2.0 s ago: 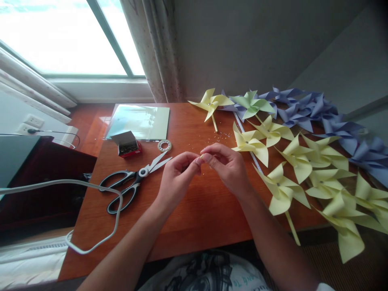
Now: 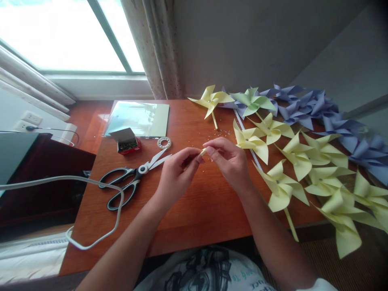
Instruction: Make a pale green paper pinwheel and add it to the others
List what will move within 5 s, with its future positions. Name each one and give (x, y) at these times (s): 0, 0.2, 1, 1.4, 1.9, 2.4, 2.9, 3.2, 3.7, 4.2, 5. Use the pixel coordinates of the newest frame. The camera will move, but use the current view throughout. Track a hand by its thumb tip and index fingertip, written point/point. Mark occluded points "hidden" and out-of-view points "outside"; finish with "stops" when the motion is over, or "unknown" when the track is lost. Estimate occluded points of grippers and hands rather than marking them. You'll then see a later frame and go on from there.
rolled yellow paper strip: (203, 152) (204, 152) (203, 155) (200, 162) (200, 157) (201, 153) (200, 153) (199, 161) (203, 152) stops
left hand: (204, 159)/(205, 158) (206, 157)/(208, 158) (202, 157)/(204, 157) (204, 157)/(204, 161) (205, 155)/(205, 161) (203, 156)/(206, 157) (200, 155)/(206, 167) (201, 155)/(209, 160) (203, 156)/(205, 158) (203, 156)/(203, 153) (199, 154)/(199, 154)
right hand: (207, 149)/(204, 148) (207, 149)/(204, 146) (209, 155)/(202, 152) (207, 156)/(202, 154) (204, 155)/(201, 154) (206, 153)/(200, 152) (203, 156)/(198, 155) (205, 155)/(204, 155) (206, 152)/(204, 151) (205, 154)/(204, 144) (203, 154)/(203, 155)

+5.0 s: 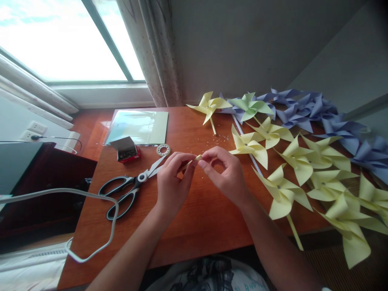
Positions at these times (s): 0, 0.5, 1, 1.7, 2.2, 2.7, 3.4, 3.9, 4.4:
rolled yellow paper strip: (198, 158) (197, 160) (202, 163) (210, 159) (207, 166) (201, 164) (204, 175) (201, 171) (200, 164)
left hand: (197, 162)/(198, 162) (202, 164)/(199, 163) (204, 166)/(204, 165) (209, 168)/(211, 164) (210, 171)/(217, 172) (204, 173)/(210, 171) (205, 179)/(213, 175) (204, 175)/(210, 172) (206, 168)/(209, 169)
right hand: (201, 162)/(201, 162) (205, 160)/(199, 156) (208, 157)/(206, 154) (220, 147)/(221, 140) (214, 152)/(211, 146) (207, 169)/(211, 151) (208, 177)/(213, 163) (207, 176)/(207, 164) (205, 160)/(203, 156)

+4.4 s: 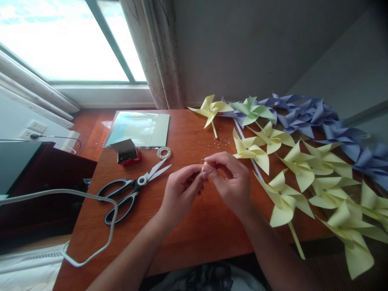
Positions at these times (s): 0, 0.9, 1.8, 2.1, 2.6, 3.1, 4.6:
rolled yellow paper strip: (202, 169) (213, 162) (216, 162) (211, 165) (209, 169) (209, 180) (206, 176)
left hand: (209, 174)/(210, 174) (212, 175)/(214, 173) (208, 174)/(207, 187) (210, 172)/(209, 175) (212, 176)/(212, 180) (211, 180)/(217, 190) (202, 179)/(214, 173)
right hand: (208, 166)/(205, 162) (222, 151)/(224, 145) (227, 151)/(230, 144) (217, 156)/(220, 149) (209, 165)/(216, 158) (213, 173)/(215, 163) (205, 179)/(206, 176)

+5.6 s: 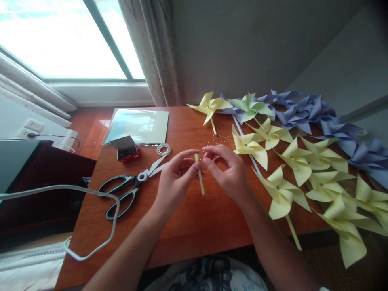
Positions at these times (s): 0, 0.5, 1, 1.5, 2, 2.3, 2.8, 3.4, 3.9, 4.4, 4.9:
rolled yellow paper strip: (199, 173) (184, 161) (196, 168) (207, 157) (210, 155) (212, 159) (210, 155) (209, 159) (202, 162) (199, 163) (200, 168)
left hand: (203, 165)/(201, 154) (182, 152)/(177, 142) (194, 158)/(193, 154) (206, 165)/(207, 168) (206, 168)/(206, 163) (205, 168)/(203, 169) (198, 160)/(198, 162) (207, 176)/(205, 170) (204, 173)/(203, 176) (200, 171)/(201, 174) (199, 171)/(200, 173)
right hand: (205, 160)/(200, 153) (189, 181)/(182, 171) (198, 169)/(187, 165) (205, 157)/(203, 157) (207, 156)/(206, 155) (212, 153)/(210, 153) (212, 151)/(211, 149) (207, 159)/(204, 155) (201, 167)/(196, 165) (201, 165)/(194, 164) (198, 167)/(196, 168)

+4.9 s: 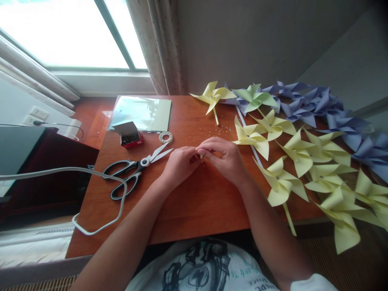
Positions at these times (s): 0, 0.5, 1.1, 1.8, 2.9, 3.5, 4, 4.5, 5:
rolled yellow paper strip: (201, 155) hidden hidden (179, 143) (205, 145) (202, 147) (202, 147) (204, 143) (203, 143)
left hand: (199, 159)/(200, 161) (200, 161)/(200, 162) (201, 161)/(200, 162) (201, 149)/(195, 146) (207, 154)/(208, 156) (207, 154)/(203, 155) (198, 151)/(197, 152) (199, 152)/(197, 149) (199, 151)/(203, 149)
right hand: (199, 152)/(196, 153) (200, 155)/(197, 156) (200, 155)/(198, 156) (198, 146)/(200, 147) (206, 146)/(207, 146) (206, 148)/(202, 144) (207, 153)/(204, 153) (209, 151)/(204, 146) (204, 148)/(207, 149)

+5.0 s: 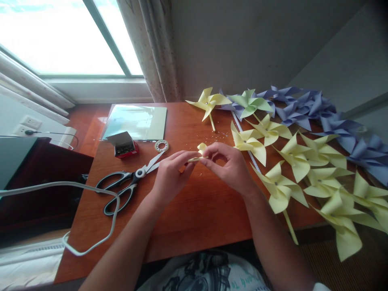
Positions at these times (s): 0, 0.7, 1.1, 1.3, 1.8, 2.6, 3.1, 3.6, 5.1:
rolled yellow paper strip: (199, 153) (208, 161) (194, 162) (198, 163) (197, 164) (199, 164) (202, 163) (203, 165) (191, 149)
left hand: (196, 161)/(200, 158) (203, 168)/(200, 164) (199, 166)/(199, 164) (197, 168)/(197, 165) (194, 172)/(193, 172) (199, 175)/(190, 176) (203, 177)/(195, 177) (205, 181)/(199, 179) (199, 165)/(202, 165)
right hand: (200, 159)/(204, 159) (199, 163)/(202, 164) (203, 164)/(197, 167) (206, 164)/(199, 167) (209, 159)/(203, 161) (211, 154)/(205, 155) (214, 149)/(209, 151) (212, 149)/(207, 152) (201, 160)/(200, 160)

